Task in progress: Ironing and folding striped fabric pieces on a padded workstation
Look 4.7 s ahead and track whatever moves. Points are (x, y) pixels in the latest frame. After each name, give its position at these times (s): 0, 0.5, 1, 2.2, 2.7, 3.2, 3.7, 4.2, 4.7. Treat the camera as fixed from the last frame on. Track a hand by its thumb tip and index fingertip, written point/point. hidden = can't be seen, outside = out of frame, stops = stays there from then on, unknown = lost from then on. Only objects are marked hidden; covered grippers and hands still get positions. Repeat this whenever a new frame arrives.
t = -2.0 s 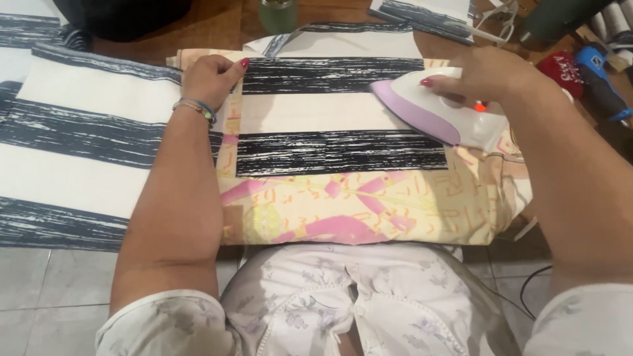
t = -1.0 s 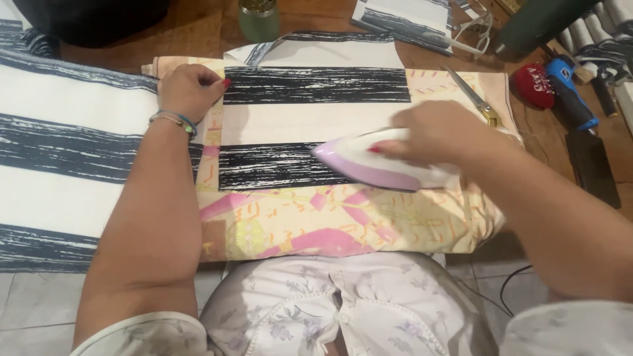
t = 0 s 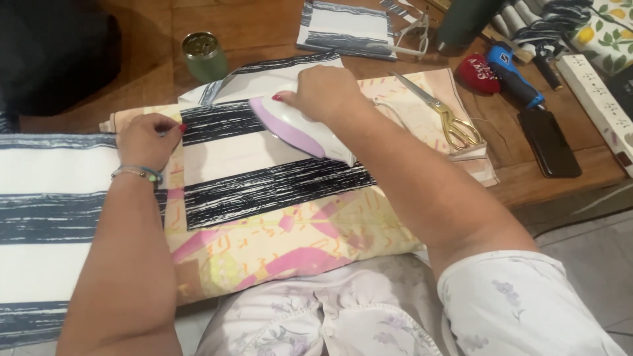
white and lilac iron: (302, 127) (400, 116) (413, 111) stops
striped fabric piece with angled corners: (267, 150) (267, 150) (267, 150) (294, 9) (284, 5) stops
rectangular striped fabric piece: (49, 227) (49, 227) (49, 227) (49, 227) (49, 227) (26, 240) (19, 237) (14, 232) (53, 222)
left hand: (179, 128)/(177, 129) (180, 127)/(178, 131) (178, 128)/(177, 131) (180, 125)/(175, 133) (166, 118)/(165, 124) (167, 146)/(138, 139) (163, 150)/(153, 148) (156, 148)/(148, 146) (88, 143)/(79, 140)
right hand: (277, 96)/(309, 97) (382, 77)/(421, 98) (365, 68)/(385, 72) outside (357, 241)/(333, 227) (447, 232)/(427, 223) (263, 155)/(255, 152) (271, 142)/(266, 142) (271, 145)/(266, 143)

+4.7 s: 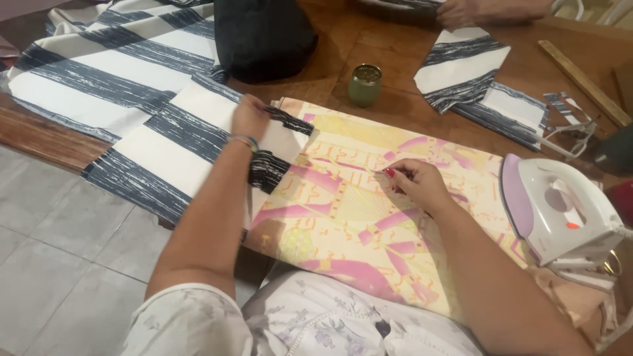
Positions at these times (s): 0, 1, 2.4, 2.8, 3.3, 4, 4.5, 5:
white and lilac iron: (560, 211) (560, 211) (560, 211) (560, 211) (551, 205) (480, 190) (451, 175) (393, 151)
rectangular striped fabric piece: (213, 153) (385, 231) (393, 223) (389, 227) (385, 221) stops
left hand: (265, 112)/(261, 108) (305, 58)/(308, 49) (345, 146)/(351, 135) (352, 144)/(354, 139) (348, 138)/(343, 132) (344, 132)/(339, 131) stops
right hand: (392, 173)/(388, 170) (540, 216)/(546, 203) (486, 302)/(487, 278) (532, 277)/(529, 271) (556, 183)/(571, 176) (473, 163)/(497, 174) (444, 146)/(479, 174) (382, 122)/(414, 142)

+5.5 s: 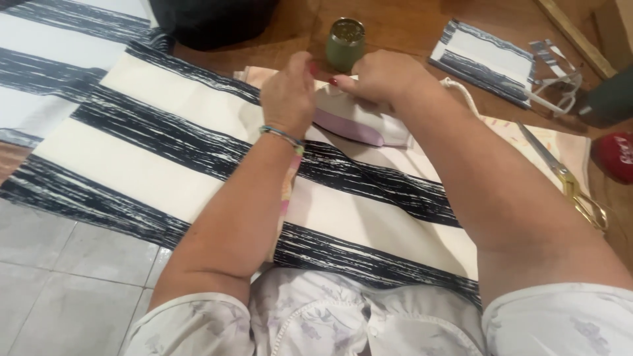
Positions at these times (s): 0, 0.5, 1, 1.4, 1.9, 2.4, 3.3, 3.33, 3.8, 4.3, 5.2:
white and lilac iron: (361, 117) (470, 141) (452, 137) (359, 112) (381, 131) (501, 169) (366, 146) (365, 149) (408, 244) (469, 168) (517, 175)
left hand: (309, 70)/(307, 60) (303, 73)/(307, 63) (310, 65)/(313, 50) (303, 64)/(305, 46) (291, 66)/(293, 55) (315, 131)/(300, 116) (293, 227)/(290, 176) (293, 226)/(289, 176) (281, 204)/(273, 190) (282, 201)/(279, 194) (292, 193)/(292, 191)
right hand: (333, 80)/(365, 94) (454, 107)/(480, 132) (437, 106)/(461, 125) (338, 82)/(374, 96) (360, 105)/(396, 120) (485, 129)/(501, 149) (336, 106)/(376, 122) (335, 110)/(374, 125) (375, 218)/(402, 215) (438, 138)/(460, 144) (480, 130)/(521, 170)

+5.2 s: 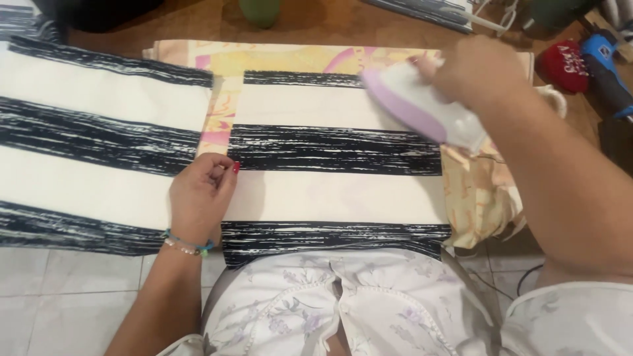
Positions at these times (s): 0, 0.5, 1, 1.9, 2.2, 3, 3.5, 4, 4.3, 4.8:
white and lilac iron: (425, 104) (490, 84) (490, 84) (491, 85) (476, 45) (408, 135) (315, 84) (286, 143) (400, 142) (506, 103)
rectangular striped fabric piece: (336, 163) (336, 163) (340, 150) (335, 98) (335, 98) (335, 98) (335, 98) (335, 98) (335, 98) (334, 118)
left hand: (232, 171)/(231, 169) (259, 117)/(241, 91) (269, 54)/(256, 50) (262, 175)/(260, 149) (259, 177)/(258, 154) (244, 177)/(243, 149) (215, 171)/(217, 144) (202, 166)/(197, 143) (254, 180)/(247, 157) (263, 197)/(266, 197)
right hand: (409, 64)/(456, 99) (466, 47)/(463, 33) (443, 66)/(418, 62) (498, 63)/(518, 52) (459, 8)/(479, 16) (402, 124)/(426, 116) (312, 56)/(366, 61) (270, 126)/(307, 116) (394, 116)/(423, 111) (515, 45)/(533, 73)

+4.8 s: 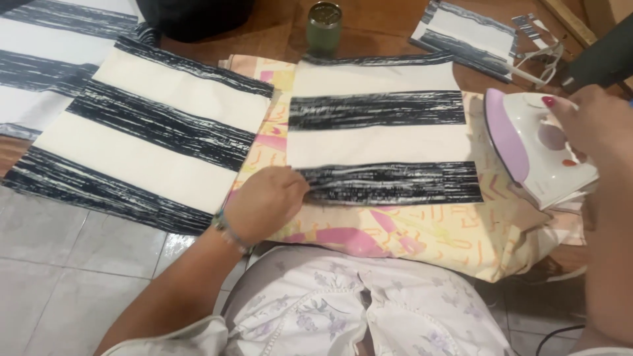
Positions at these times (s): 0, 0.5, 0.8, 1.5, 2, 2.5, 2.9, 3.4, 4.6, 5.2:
white and lilac iron: (539, 143) (514, 139) (519, 139) (530, 131) stops
rectangular striped fabric piece: (381, 131) (364, 149) (365, 152) (364, 123) (383, 140) (366, 170) (366, 139) (363, 140) (370, 144) (366, 134)
left hand: (302, 194)/(304, 195) (287, 105)/(289, 88) (302, 93)/(285, 84) (280, 16)/(271, 24) (269, 167)/(280, 159) (286, 199)/(292, 197) (299, 112)/(294, 104) (295, 113)/(286, 94) (332, 187)/(323, 142) (298, 105)/(285, 98)
right hand: (552, 95)/(567, 123) (518, 115)/(530, 94) (527, 99)/(551, 90) (471, 41)/(490, 40) (539, 187)/(531, 165) (497, 235)/(478, 208) (453, 149)/(477, 122) (453, 151)/(455, 140) (453, 144)/(450, 138) (447, 123)/(446, 118)

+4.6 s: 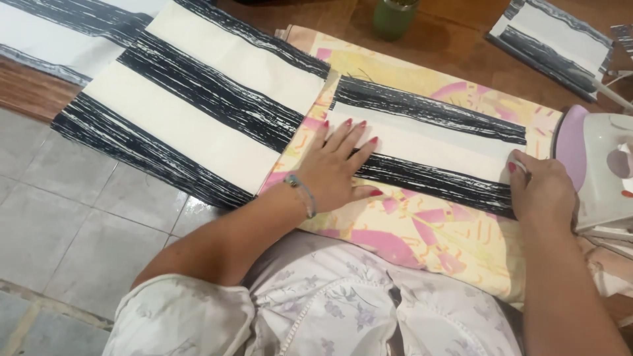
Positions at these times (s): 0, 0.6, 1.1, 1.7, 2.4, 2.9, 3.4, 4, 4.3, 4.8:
rectangular striped fabric piece: (420, 148) (420, 138) (418, 142) (418, 133) (428, 135) (428, 135) (428, 135) (428, 135) (426, 133) (487, 102)
left hand: (380, 192)/(377, 141) (353, 94)/(340, 84) (345, 87)/(342, 83) (350, 77)/(342, 76) (393, 142)/(399, 101) (409, 164)/(422, 131) (382, 148)/(386, 108) (385, 102)/(376, 71) (370, 88)/(362, 80) (388, 59)/(362, 78)
right hand: (517, 166)/(513, 157) (514, 141)/(513, 134) (520, 138)/(523, 122) (530, 125)/(523, 121) (447, 151)/(471, 118) (428, 170)/(446, 131) (451, 160)/(483, 127) (478, 127)/(497, 105) (498, 121)/(504, 117) (601, 133)/(598, 129)

